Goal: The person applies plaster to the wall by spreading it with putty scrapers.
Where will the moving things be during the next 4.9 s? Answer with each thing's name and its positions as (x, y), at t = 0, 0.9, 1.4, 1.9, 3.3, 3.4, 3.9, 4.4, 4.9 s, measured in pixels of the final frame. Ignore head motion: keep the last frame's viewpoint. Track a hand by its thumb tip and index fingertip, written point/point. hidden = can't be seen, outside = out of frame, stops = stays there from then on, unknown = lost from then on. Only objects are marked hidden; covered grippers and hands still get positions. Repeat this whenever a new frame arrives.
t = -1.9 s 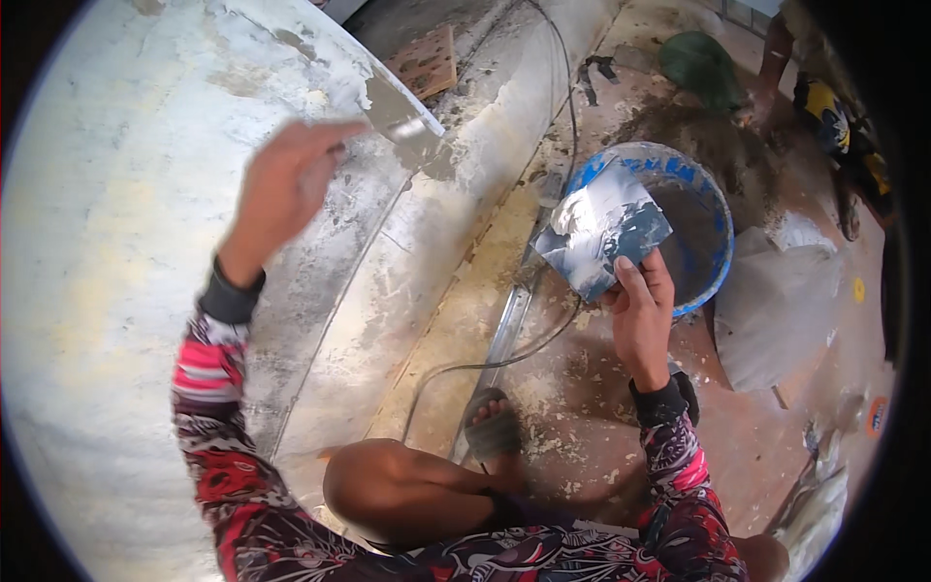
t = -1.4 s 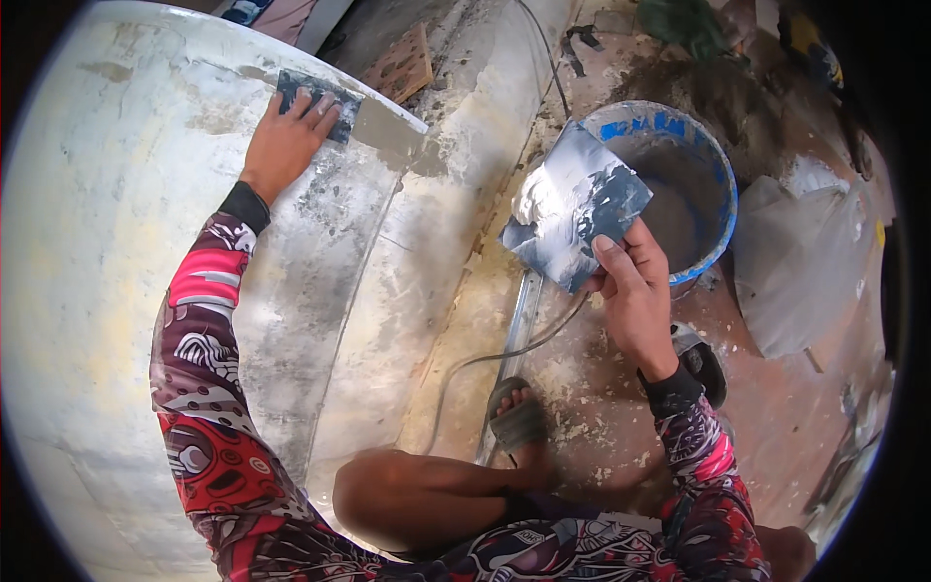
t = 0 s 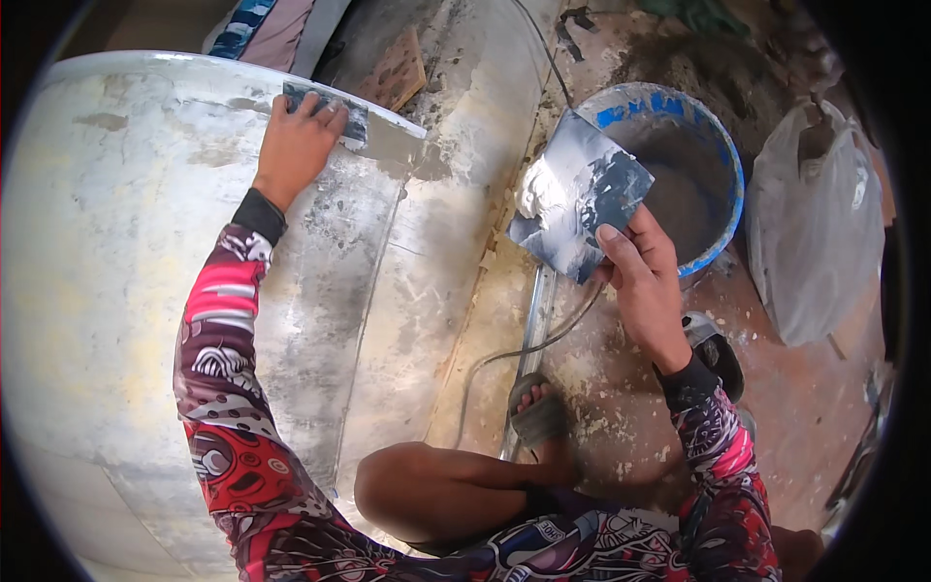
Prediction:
dark metal putty scraper blade: (327, 111) (339, 110) (338, 136) (327, 110) (353, 204) (371, 210) (501, 254) (476, 262) (378, 148)
blue-gray metal putty scraper with plaster: (580, 195) (582, 193) (590, 191) (591, 190) (587, 206) (587, 217) (567, 224) (595, 182) (587, 191)
left hand: (326, 129)/(341, 108) (329, 113)/(342, 101) (330, 145)/(333, 139) (321, 123)/(335, 105) (345, 222)/(356, 195) (356, 233)/(368, 202) (462, 291)/(487, 249) (447, 269)/(459, 258) (372, 149)/(380, 130)
right hand: (606, 228)/(593, 204) (607, 229)/(590, 202) (615, 226)/(598, 199) (614, 223)/(599, 201) (608, 234)/(593, 205) (607, 239)/(592, 213) (590, 241)/(572, 219) (615, 200)/(602, 182) (610, 213)/(594, 188)

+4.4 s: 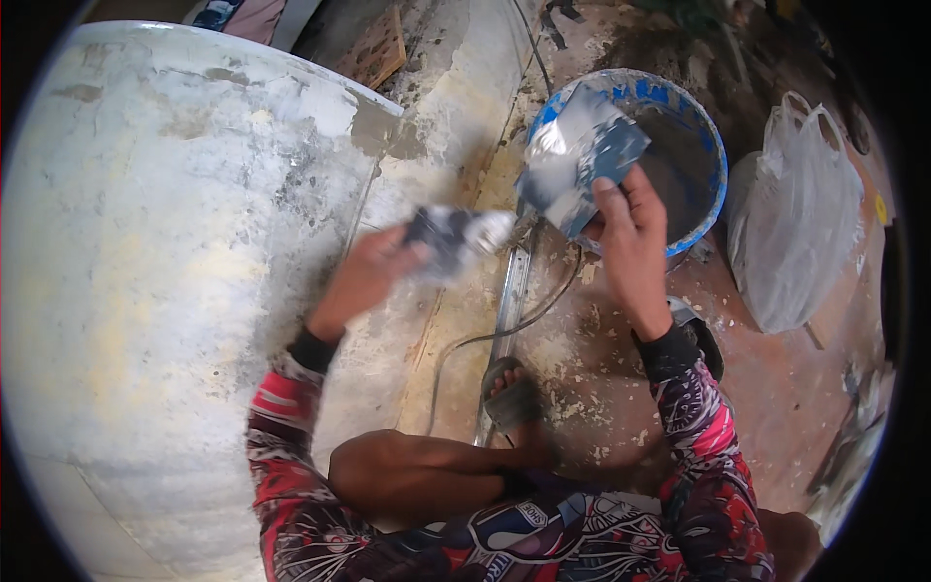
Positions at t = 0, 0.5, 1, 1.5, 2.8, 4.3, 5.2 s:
dark metal putty scraper blade: (454, 239) (354, 122) (347, 137) (351, 110) (296, 105) (315, 145) (318, 107)
blue-gray metal putty scraper with plaster: (582, 160) (574, 168) (584, 180) (576, 176) (576, 178) (581, 176) (573, 181)
left hand: (424, 245)/(436, 235) (348, 124)/(358, 105) (344, 159)/(353, 140) (350, 121)/(353, 112) (301, 121)/(293, 97) (313, 163)/(326, 138) (315, 119)/(328, 102)
right hand: (601, 179)/(588, 161) (597, 191)/(581, 166) (606, 199)/(587, 182) (597, 197)/(579, 183) (599, 200)/(580, 179) (603, 202)/(584, 179) (594, 202)/(579, 189)

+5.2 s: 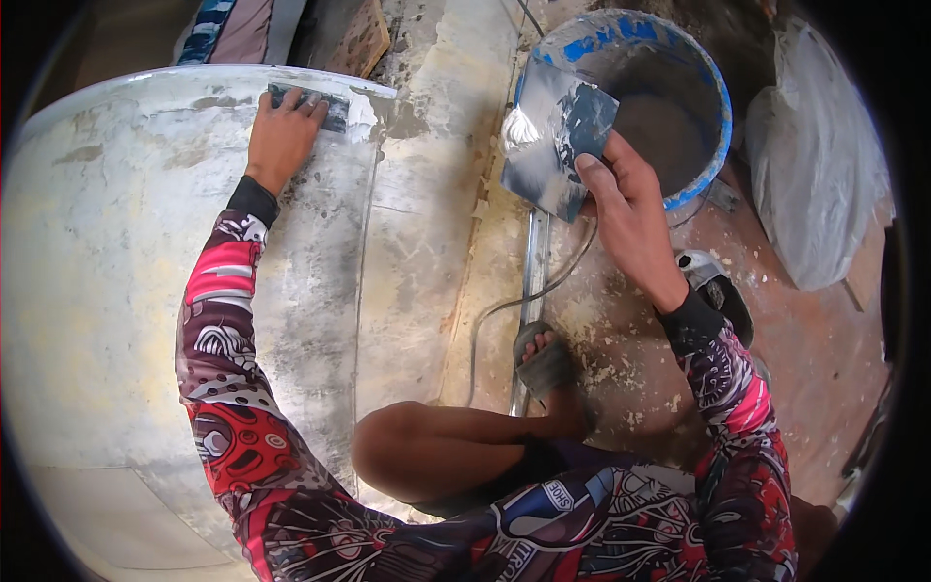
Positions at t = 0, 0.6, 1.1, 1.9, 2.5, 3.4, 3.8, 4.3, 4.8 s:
dark metal putty scraper blade: (310, 108) (307, 148) (299, 116) (393, 160) (406, 209) (462, 233) (401, 206) (463, 241) (470, 233)
blue-gray metal putty scraper with plaster: (559, 140) (569, 134) (566, 134) (561, 150) (514, 198) (512, 179) (532, 215) (523, 199) (523, 201)
left hand: (309, 120)/(320, 101) (303, 168)/(315, 138) (307, 131)/(296, 108) (384, 187)/(383, 172) (411, 239)/(421, 223) (456, 264)/(458, 242) (401, 240)/(402, 222) (459, 258)/(461, 230) (467, 266)/(468, 263)
right hand: (584, 159)/(567, 147) (594, 157)/(574, 134) (591, 157)/(570, 134) (587, 169)/(567, 147) (545, 211)/(532, 197) (536, 211)/(526, 192) (568, 249)/(549, 220) (554, 224)/(539, 206) (550, 218)/(538, 207)

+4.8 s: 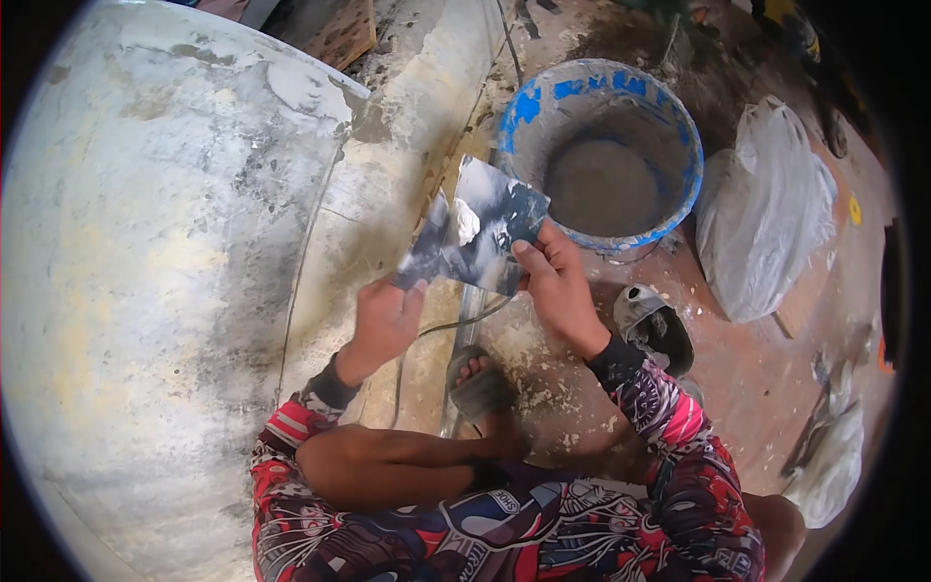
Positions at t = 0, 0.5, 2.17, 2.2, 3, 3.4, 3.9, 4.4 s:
dark metal putty scraper blade: (426, 250) (365, 231) (315, 108) (316, 112) (334, 95) (311, 133) (323, 85) (313, 101)
blue-gray metal putty scraper with plaster: (493, 224) (505, 216) (572, 169) (573, 169) (570, 175) (569, 174) (562, 181) (554, 184)
left hand: (421, 284)/(420, 281) (351, 246)/(360, 230) (313, 129)/(329, 107) (314, 134)/(330, 110) (331, 108)/(332, 103) (306, 158)/(322, 132) (309, 99)/(333, 80) (303, 116)/(321, 98)
right hand: (519, 244)/(506, 232) (529, 236)/(514, 205) (595, 191)/(583, 162) (596, 191)/(584, 162) (589, 198)/(576, 165) (589, 197)/(577, 165) (582, 204)/(571, 173) (575, 207)/(563, 174)

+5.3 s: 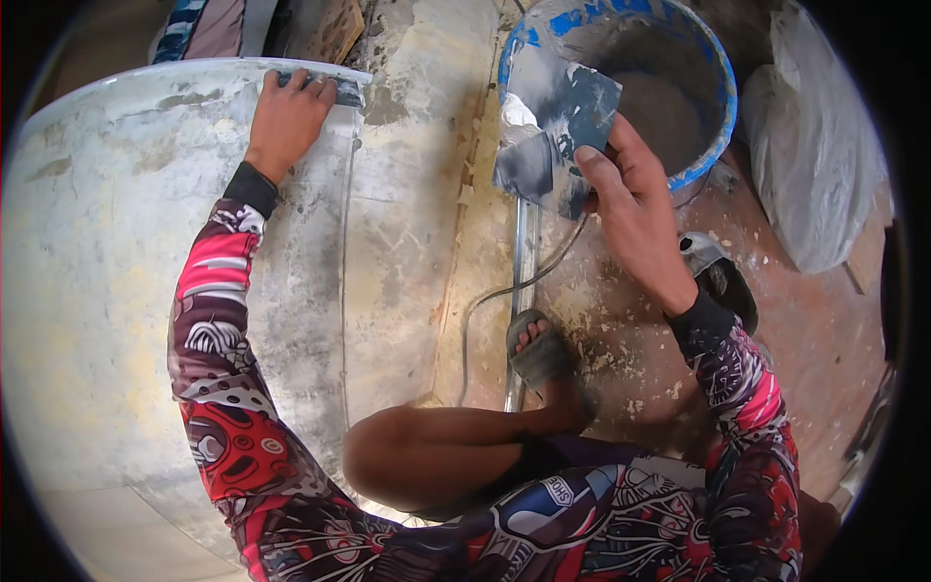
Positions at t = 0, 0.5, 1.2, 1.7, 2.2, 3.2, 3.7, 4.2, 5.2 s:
dark metal putty scraper blade: (320, 89) (324, 101) (334, 85) (335, 73) (348, 74) (317, 155) (287, 130) (285, 118) (412, 199)
blue-gray metal putty scraper with plaster: (556, 132) (547, 135) (546, 142) (542, 143) (546, 144) (539, 147) (536, 152) (523, 161) (508, 200)
left hand: (316, 102)/(326, 83) (311, 110)/(324, 95) (312, 101)/(326, 92) (317, 80)/(318, 85) (325, 77)/(333, 75) (317, 180)/(327, 150) (283, 167)/(288, 137) (287, 146)/(276, 121) (418, 238)/(428, 231)
right hand: (583, 152)/(562, 122) (577, 158)/(561, 140) (573, 159)/(564, 148) (567, 162)/(569, 164) (573, 162)/(571, 163) (568, 168)/(558, 158) (565, 170)/(546, 136) (554, 183)/(535, 155) (537, 214)/(522, 192)

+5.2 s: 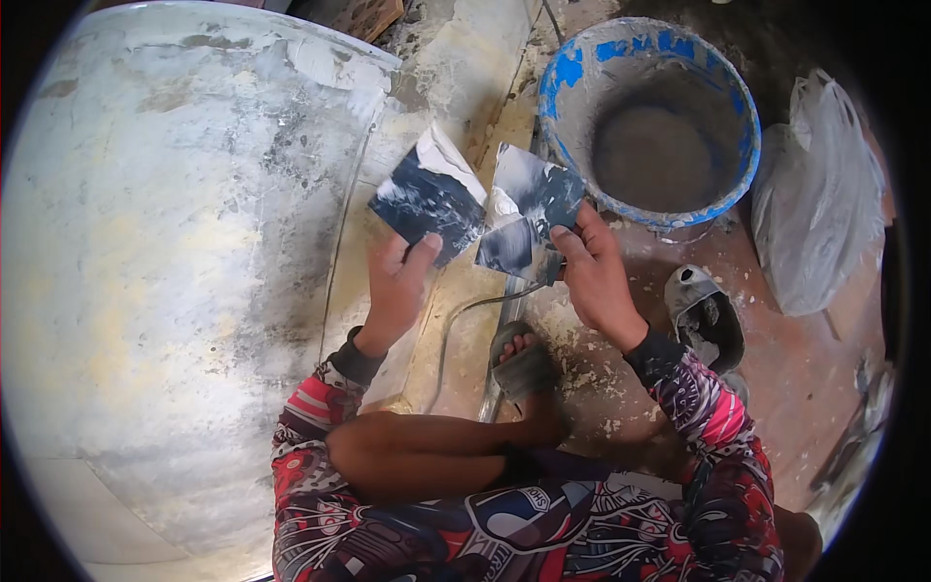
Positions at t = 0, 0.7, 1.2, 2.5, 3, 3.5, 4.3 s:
dark metal putty scraper blade: (429, 196) (407, 228) (454, 249) (361, 91) (375, 62) (364, 80) (342, 151)
blue-gray metal putty scraper with plaster: (528, 212) (530, 218) (526, 219) (517, 232) (525, 230) (540, 221) (536, 219)
left hand: (431, 237)/(440, 231) (405, 249)/(411, 234) (432, 274)/(438, 258) (365, 114)/(377, 90) (374, 69)/(378, 62) (371, 101)/(383, 80) (339, 176)/(355, 149)

